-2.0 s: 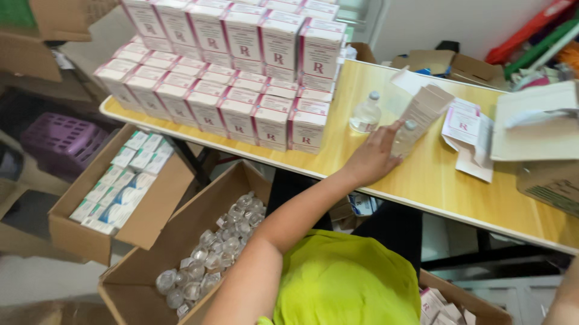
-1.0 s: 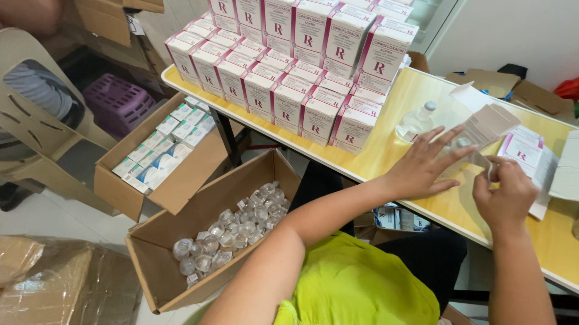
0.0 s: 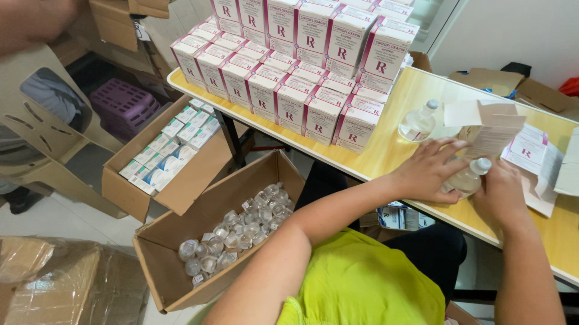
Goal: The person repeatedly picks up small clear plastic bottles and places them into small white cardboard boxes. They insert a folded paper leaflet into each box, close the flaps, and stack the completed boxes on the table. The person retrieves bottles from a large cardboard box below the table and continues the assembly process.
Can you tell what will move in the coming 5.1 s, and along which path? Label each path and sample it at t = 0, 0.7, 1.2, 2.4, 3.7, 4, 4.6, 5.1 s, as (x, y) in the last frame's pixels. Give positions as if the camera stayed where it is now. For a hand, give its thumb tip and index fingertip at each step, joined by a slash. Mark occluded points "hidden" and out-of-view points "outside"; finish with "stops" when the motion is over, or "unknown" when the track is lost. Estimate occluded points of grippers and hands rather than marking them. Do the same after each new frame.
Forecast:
small clear plastic bottle: (467, 178) (459, 159) (464, 159) (460, 157) outside outside (562, 160) (541, 157)
white and pink medicine carton: (489, 135) (489, 135) (489, 135) (489, 135) (489, 135) (517, 126) (521, 135) (510, 144)
folded paper leaflet: hidden (475, 177) (472, 177) (466, 176) (556, 152) (558, 154) (538, 158) (525, 140)
left hand: (456, 195)/(467, 161) (457, 177)/(458, 143) (443, 169)/(454, 143) (436, 162)/(447, 147) (486, 179)/(489, 129) (524, 149)/(522, 101) (490, 155)/(506, 131) (484, 161)/(508, 139)
right hand: (475, 177)/(478, 163) (468, 176)/(477, 153) (449, 179)/(472, 155) (444, 178)/(473, 152) (531, 160)/outside (536, 161)/outside (549, 173)/(570, 145) (503, 158)/(569, 144)

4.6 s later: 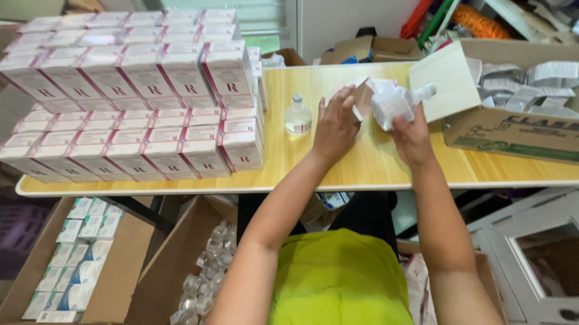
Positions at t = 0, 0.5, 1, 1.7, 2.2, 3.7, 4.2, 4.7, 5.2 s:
small clear plastic bottle: (401, 103) (388, 106) (385, 112) (381, 113) (380, 114) (374, 121) (374, 125) (378, 120) (382, 114)
white and pink medicine carton: (361, 99) (358, 109) (358, 112) (353, 113) (353, 111) (347, 110) stops
folded paper leaflet: (386, 108) (372, 98) (369, 107) (367, 108) (367, 110) (362, 112) (364, 111) (367, 108) (376, 104)
right hand: (397, 118)/(401, 89) (366, 118)/(399, 89) (358, 127)/(393, 96) (357, 128)/(385, 90) (361, 129)/(383, 95) (360, 140)/(369, 106) (360, 140)/(364, 113) (362, 131)/(376, 104) (373, 123)/(393, 99)

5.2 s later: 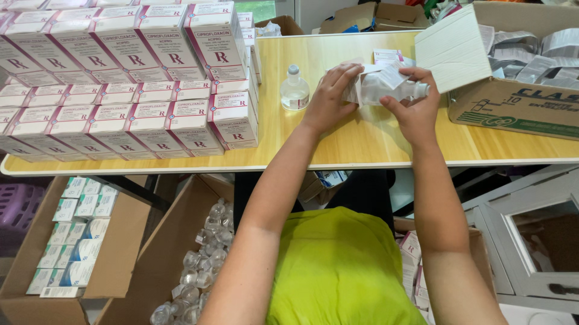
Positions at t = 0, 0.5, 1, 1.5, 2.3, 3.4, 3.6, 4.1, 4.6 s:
small clear plastic bottle: (391, 89) (380, 113) (408, 92) (419, 92) (397, 111) (402, 116) (420, 97) (366, 59) (368, 73)
white and pink medicine carton: (353, 86) (359, 85) (367, 85) (359, 72) (363, 74) (363, 74) (363, 74) (358, 92) (356, 91)
folded paper leaflet: (385, 78) (360, 103) (394, 84) (394, 92) (391, 101) (391, 118) (402, 103) (354, 63) (354, 78)
left hand: (355, 103)/(361, 67) (358, 103)/(358, 64) (361, 104)/(361, 65) (373, 91)/(314, 44) (394, 129)/(382, 94) (379, 131)/(398, 127) (393, 156)/(379, 113) (365, 108)/(349, 71) (359, 113)/(354, 86)
right hand: (381, 99)/(404, 73) (359, 130)/(365, 95) (396, 95)/(412, 71) (427, 91)/(425, 68) (408, 106)/(396, 86) (412, 134)/(395, 104) (414, 116)/(415, 83) (371, 83)/(366, 42) (375, 100)/(360, 62)

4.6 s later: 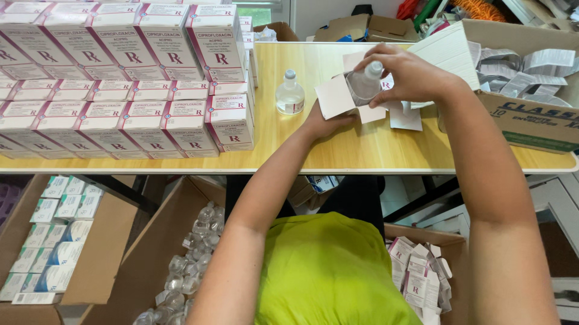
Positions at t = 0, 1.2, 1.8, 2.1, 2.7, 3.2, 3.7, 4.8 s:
small clear plastic bottle: (366, 82) (362, 103) (361, 98) (361, 99) (359, 102) (358, 101) (360, 104) hidden
white and pink medicine carton: (354, 99) (354, 107) (352, 104) (352, 105) (350, 106) (351, 105) (351, 108) (354, 114)
left hand: (355, 121)/(351, 94) (355, 122)/(356, 85) (354, 126)/(357, 87) (356, 124)/(355, 82) (353, 124)/(355, 86) (356, 125)/(355, 84) (355, 128)/(353, 81) (338, 96)/(351, 85)
right hand: (373, 108)/(359, 71) (362, 130)/(364, 125) (374, 122)/(355, 111) (371, 116)/(352, 93) (381, 115)/(362, 105) (377, 128)/(352, 116) (373, 128)/(351, 122) (371, 99)/(376, 68)

